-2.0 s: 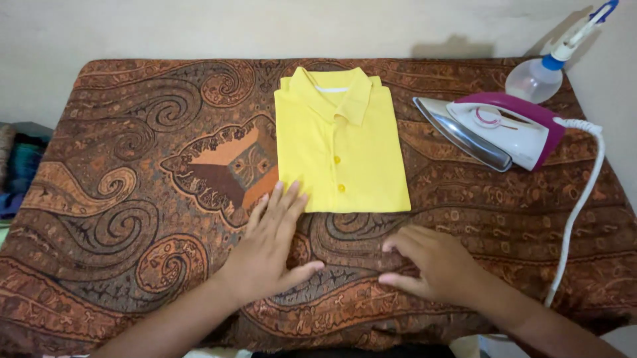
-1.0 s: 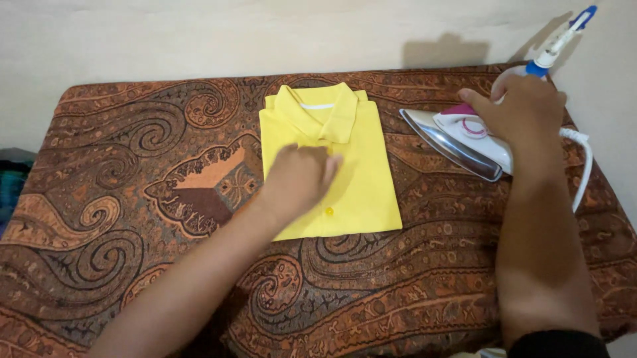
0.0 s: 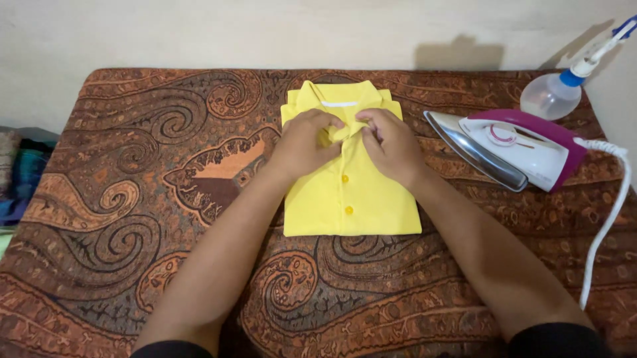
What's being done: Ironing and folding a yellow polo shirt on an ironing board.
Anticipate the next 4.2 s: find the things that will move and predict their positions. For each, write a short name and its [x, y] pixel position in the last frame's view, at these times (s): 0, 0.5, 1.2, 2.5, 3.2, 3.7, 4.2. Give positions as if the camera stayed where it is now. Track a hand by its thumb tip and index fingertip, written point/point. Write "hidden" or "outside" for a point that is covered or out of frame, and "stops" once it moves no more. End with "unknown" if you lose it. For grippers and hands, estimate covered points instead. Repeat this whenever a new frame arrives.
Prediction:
white and magenta iron: [508, 148] [508, 148] [508, 148] [504, 153] [410, 127] [415, 117] [465, 113]
left hand: [339, 150]/[340, 129] [338, 132]/[337, 127] [334, 137]/[337, 118] [367, 146]/[364, 120] [376, 182]/[364, 151] [373, 182]/[364, 152] [362, 154]/[358, 126]
right hand: [366, 134]/[358, 119] [405, 108]/[409, 108] [420, 125]/[449, 80] [475, 131]/[520, 131] [388, 112]/[417, 104] [393, 87]/[431, 96] [436, 87]/[477, 87]

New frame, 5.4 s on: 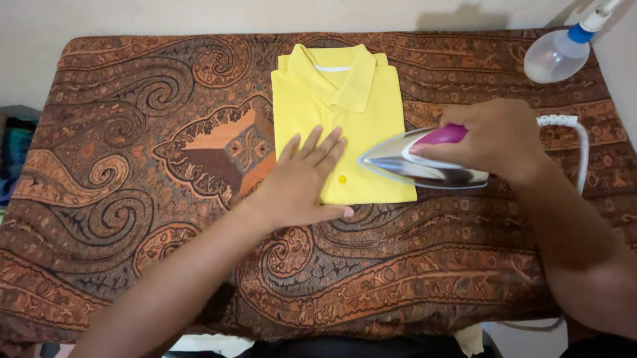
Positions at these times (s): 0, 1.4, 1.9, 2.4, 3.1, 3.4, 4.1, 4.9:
white and magenta iron: [440, 154] [420, 89] [314, 86] [329, 129] [389, 228] [445, 165] [405, 136] [420, 135]
left hand: [349, 212]/[343, 142] [357, 231]/[364, 182] [354, 240]/[362, 193] [214, 123]/[242, 85] [303, 147]/[300, 122] [348, 182]/[311, 124] [352, 185]/[317, 134] [350, 181]/[316, 136]
right hand: [420, 156]/[446, 135] [397, 51]/[442, 58] [273, 77]/[317, 68] [293, 106]/[332, 101] [371, 241]/[399, 222] [429, 152]/[456, 144] [379, 117]/[412, 117] [397, 118]/[426, 116]

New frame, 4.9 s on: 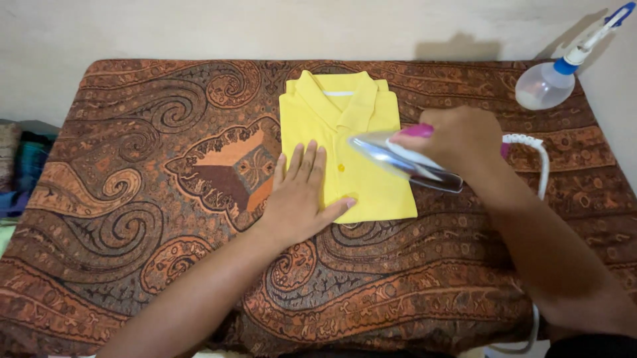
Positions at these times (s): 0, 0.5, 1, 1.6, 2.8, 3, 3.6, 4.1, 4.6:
white and magenta iron: [420, 154] [441, 137] [441, 119] [475, 111] [492, 108] [492, 108] [492, 108] [492, 108] [475, 103]
left hand: [352, 197]/[319, 152] [354, 197]/[321, 151] [354, 200]/[321, 152] [347, 197]/[320, 148] [297, 88]/[296, 85] [305, 86]/[300, 86] [322, 91]/[314, 75] [347, 100]/[346, 88] [372, 166]/[356, 125]
right hand: [398, 137]/[426, 136] [409, 111]/[444, 116] [415, 87]/[450, 102] [456, 61]/[493, 97] [320, 60]/[316, 55] [322, 61]/[319, 55] [368, 77]/[375, 69] [422, 57]/[438, 51] [449, 72]/[485, 80]

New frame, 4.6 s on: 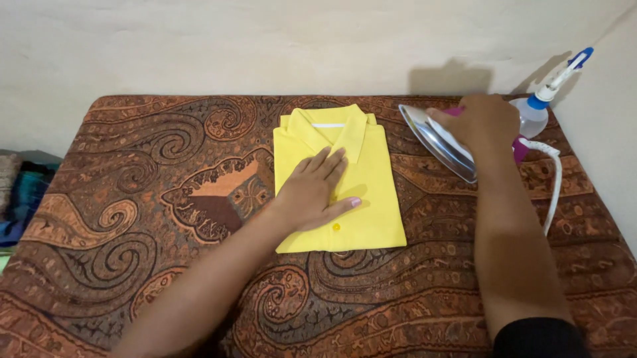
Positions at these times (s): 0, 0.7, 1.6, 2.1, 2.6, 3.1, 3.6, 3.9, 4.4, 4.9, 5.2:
white and magenta iron: [457, 139] [402, 147] [435, 139] [418, 161] [413, 154] [407, 161] [400, 173] [401, 180] [403, 181] [409, 189] [417, 182]
left hand: [358, 204]/[343, 163] [361, 217]/[336, 167] [355, 203]/[338, 172] [356, 194]/[341, 148] [354, 196]/[342, 152] [355, 199]/[342, 139] [318, 164]/[322, 152] [323, 173]/[325, 150] [329, 175]/[328, 157] [335, 179]/[337, 155] [337, 181]/[340, 155]
right hand: [429, 113]/[464, 118] [371, 128]/[400, 128] [406, 116]/[438, 119] [392, 156]/[413, 146] [383, 138]/[410, 135] [380, 152]/[408, 145] [378, 170]/[404, 157] [380, 182]/[403, 164] [381, 178]/[409, 165] [388, 187]/[412, 169] [395, 167]/[421, 164]

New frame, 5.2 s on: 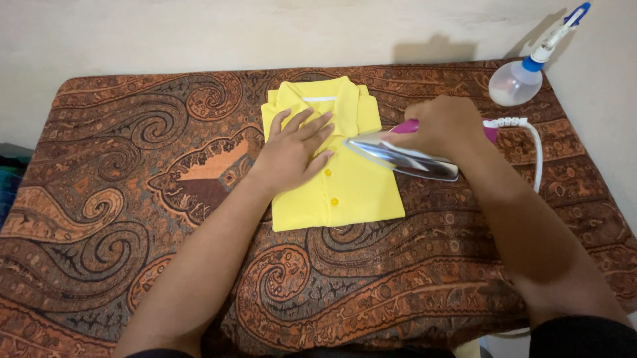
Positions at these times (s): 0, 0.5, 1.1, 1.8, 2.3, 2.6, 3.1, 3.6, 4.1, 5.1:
yellow polo shirt: [332, 156] [332, 156] [332, 156] [332, 156] [327, 156] [324, 156] [326, 136] [330, 169] [334, 166] [351, 169]
white and magenta iron: [414, 148] [428, 125] [435, 119] [440, 113] [452, 128] stops
left hand: [331, 155]/[332, 128] [329, 153]/[336, 134] [330, 154]/[339, 138] [321, 148]/[328, 123] [273, 124]/[262, 130] [292, 114]/[268, 121] [265, 116]/[272, 113] [257, 168]/[253, 171] [230, 121]/[239, 151] [270, 135]/[258, 149]
right hand: [389, 138]/[415, 134] [395, 96]/[434, 108] [410, 92]/[447, 95] [416, 87]/[452, 92] [362, 127]/[385, 138] [345, 126]/[369, 120] [379, 93]/[385, 67] [387, 140]/[422, 144] [397, 175]/[413, 184] [416, 166]/[418, 151]

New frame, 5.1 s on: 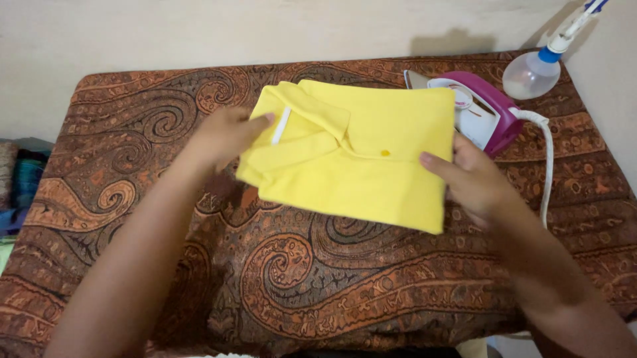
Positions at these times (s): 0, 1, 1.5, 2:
yellow polo shirt: [353, 153] [343, 196] [344, 199] [336, 201]
left hand: [275, 122]/[264, 136] [255, 200]/[255, 217] [259, 190]/[257, 210] [256, 183]/[248, 194]
right hand: [423, 152]/[426, 137] [415, 155]/[428, 135] [428, 179]/[440, 167] [416, 191]/[415, 194]

